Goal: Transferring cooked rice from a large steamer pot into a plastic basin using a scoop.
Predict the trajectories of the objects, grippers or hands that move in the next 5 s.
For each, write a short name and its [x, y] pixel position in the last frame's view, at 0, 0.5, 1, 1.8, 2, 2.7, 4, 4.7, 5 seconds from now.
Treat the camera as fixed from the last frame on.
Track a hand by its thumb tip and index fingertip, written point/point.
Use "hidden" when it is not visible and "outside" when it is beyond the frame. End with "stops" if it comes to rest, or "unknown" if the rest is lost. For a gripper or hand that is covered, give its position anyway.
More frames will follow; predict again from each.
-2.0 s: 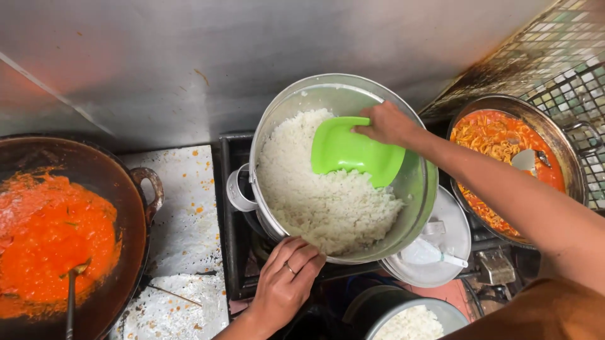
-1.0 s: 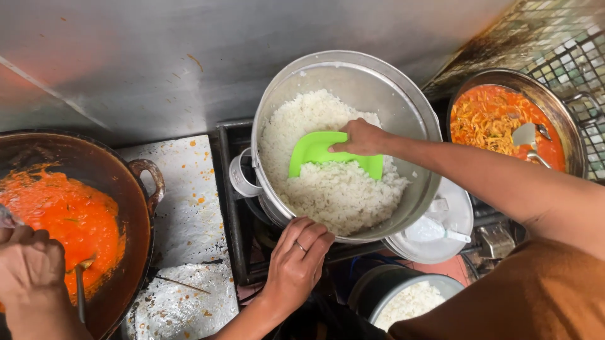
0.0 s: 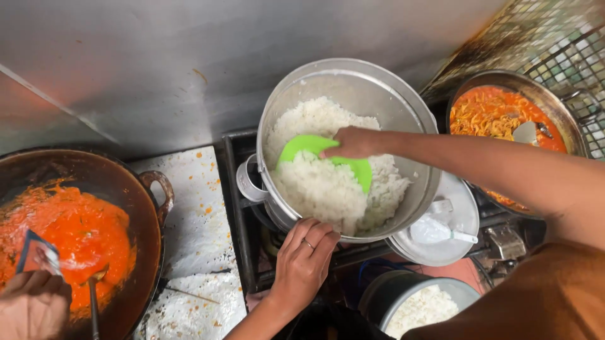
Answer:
green plastic bowl scoop: [325, 168] [339, 162] [412, 139] [444, 334] outside [360, 98] [320, 138] [323, 162] [337, 148]
large aluminium steamer pot: [347, 152] [346, 154] [324, 152] [324, 152] [324, 152] [324, 152] [360, 147] [359, 145] [350, 140]
left hand: [331, 248]/[335, 236] [337, 248]/[336, 236] [292, 217]/[289, 169] [402, 304]/[405, 304] [429, 311]/[433, 305] [263, 178]/[244, 157] [243, 143]/[252, 138] stops
right hand: [324, 155]/[343, 161] [345, 149]/[354, 158] [446, 135]/[435, 155] outside outside [387, 89]/[385, 74] [319, 117]/[326, 119] [333, 154]/[340, 160] [345, 135]/[345, 138]

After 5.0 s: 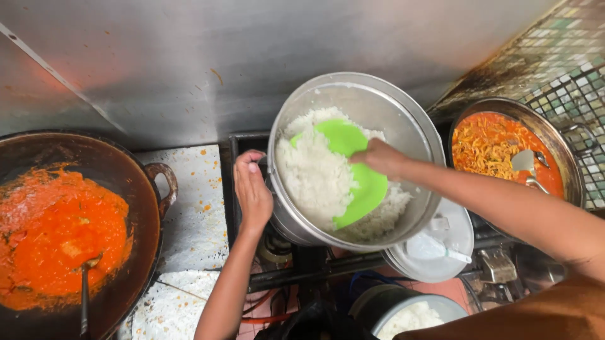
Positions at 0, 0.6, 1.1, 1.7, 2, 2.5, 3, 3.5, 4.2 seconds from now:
green plastic bowl scoop: [342, 173] [520, 273] outside [554, 180] [349, 124] [349, 127] [343, 135] [334, 145] [334, 158]
large aluminium steamer pot: [355, 162] [313, 145] [313, 145] [313, 145] [313, 145] [364, 164] [366, 165] [363, 163] [359, 161]
left hand: [252, 165]/[258, 158] [336, 290]/[336, 248] [357, 337]/[356, 297] [227, 187]/[221, 172] [251, 155]/[254, 146] [251, 156]/[259, 149] [252, 153]/[260, 146] [252, 158]/[259, 150] [251, 159]/[258, 151]
right hand: [351, 161]/[351, 163] [550, 292]/[541, 274] outside [602, 199]/[591, 187] [360, 111]/[364, 104] [360, 109]/[365, 111] [347, 115]/[356, 119] [331, 126]/[337, 128] [328, 144]/[332, 147]

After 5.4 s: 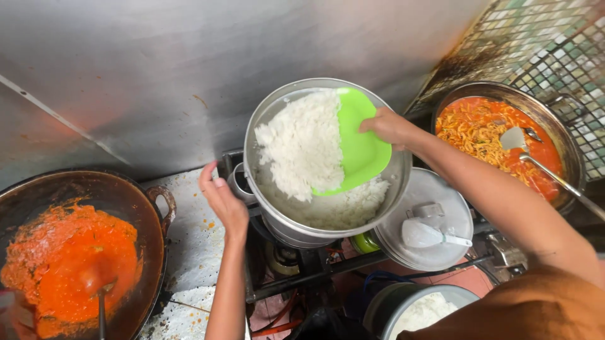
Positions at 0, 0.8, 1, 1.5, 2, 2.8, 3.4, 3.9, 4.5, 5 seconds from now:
green plastic bowl scoop: [348, 142] [379, 138] [390, 149] [483, 310] outside [328, 121] [327, 128] [311, 141] [309, 162] [307, 175]
left hand: [219, 179]/[216, 163] [263, 210]/[262, 179] [263, 185]/[265, 149] [424, 253]/[445, 244] [431, 291]/[439, 271] [227, 170]/[220, 160] [234, 162]/[235, 154] stops
right hand: [358, 130]/[353, 133] [406, 142]/[392, 138] [417, 154]/[400, 145] [509, 329]/[501, 308] outside [336, 107]/[343, 101] [338, 111]/[345, 121] [316, 125]/[322, 134] [312, 141]/[318, 144] [309, 163]/[316, 169]

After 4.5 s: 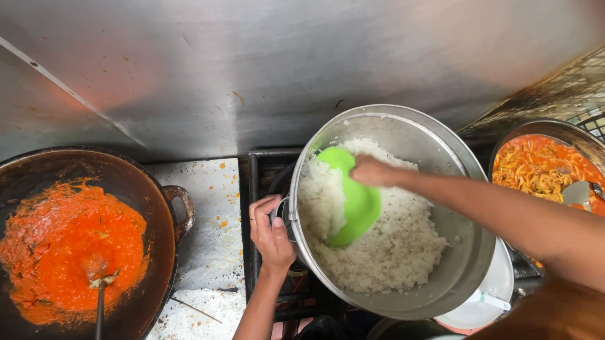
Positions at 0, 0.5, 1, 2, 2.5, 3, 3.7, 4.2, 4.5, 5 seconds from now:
green plastic bowl scoop: [350, 197] [346, 214] [344, 218] [523, 270] outside outside outside [410, 160] [409, 168] [411, 175]
large aluminium steamer pot: [391, 212] [390, 212] [388, 209] [355, 194] [355, 194] [355, 194] [355, 194] [384, 192] [393, 199] [392, 204]
left hand: [277, 217]/[278, 200] [278, 221]/[278, 205] [280, 222]/[279, 207] outside outside outside [262, 249]/[256, 237] [288, 204]/[282, 187] stops
right hand: [358, 176]/[363, 178] [351, 201]/[357, 208] [350, 208]/[354, 214] [559, 306]/[535, 287] outside outside outside [406, 140]/[413, 140] [422, 153]/[430, 165] [427, 161]/[429, 171]

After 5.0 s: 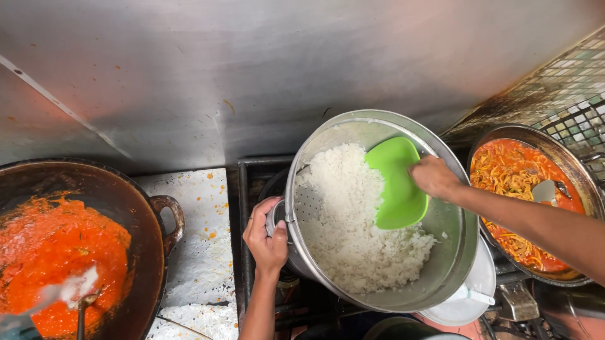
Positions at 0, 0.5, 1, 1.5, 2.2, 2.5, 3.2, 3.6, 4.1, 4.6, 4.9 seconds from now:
green plastic bowl scoop: [397, 183] [374, 193] [393, 180] [382, 195] [370, 189] [361, 196] [350, 196] [337, 200] [346, 217] [363, 212] [398, 195]
large aluminium steamer pot: [381, 212] [376, 209] [368, 203] [373, 210] [379, 210] [374, 205] [375, 208] [377, 209] [376, 207] [371, 201] [361, 194]
right hand: [412, 169]/[414, 178] [374, 177]/[369, 158] [410, 172]/[406, 151] [397, 175]/[400, 187] [378, 168]/[379, 172] [375, 185]/[359, 167] [357, 178]/[354, 176] [339, 188]/[338, 188] [349, 214]/[355, 222] [376, 204]/[373, 199] [428, 193]/[408, 195]

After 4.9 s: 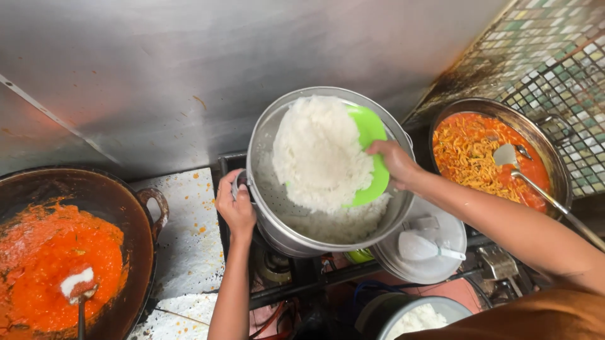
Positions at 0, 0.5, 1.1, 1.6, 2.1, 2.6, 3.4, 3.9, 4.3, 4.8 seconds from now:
green plastic bowl scoop: [348, 157] [451, 223] outside outside outside [308, 139] [357, 174] [355, 190] [343, 190] [329, 188]
large aluminium steamer pot: [330, 171] [299, 162] [299, 162] [299, 162] [299, 162] [333, 167] [340, 178] [348, 182] stops
left hand: [242, 185]/[240, 173] [343, 305]/[346, 271] outside outside [271, 294]/[262, 282] [240, 177]/[228, 163] [241, 176]/[237, 165] stops
right hand: [370, 151]/[358, 157] [486, 234]/[459, 219] outside outside outside [308, 142]/[301, 121] [366, 160]/[367, 155] [366, 176]/[375, 186] [356, 181]/[352, 178] [336, 176]/[329, 173]

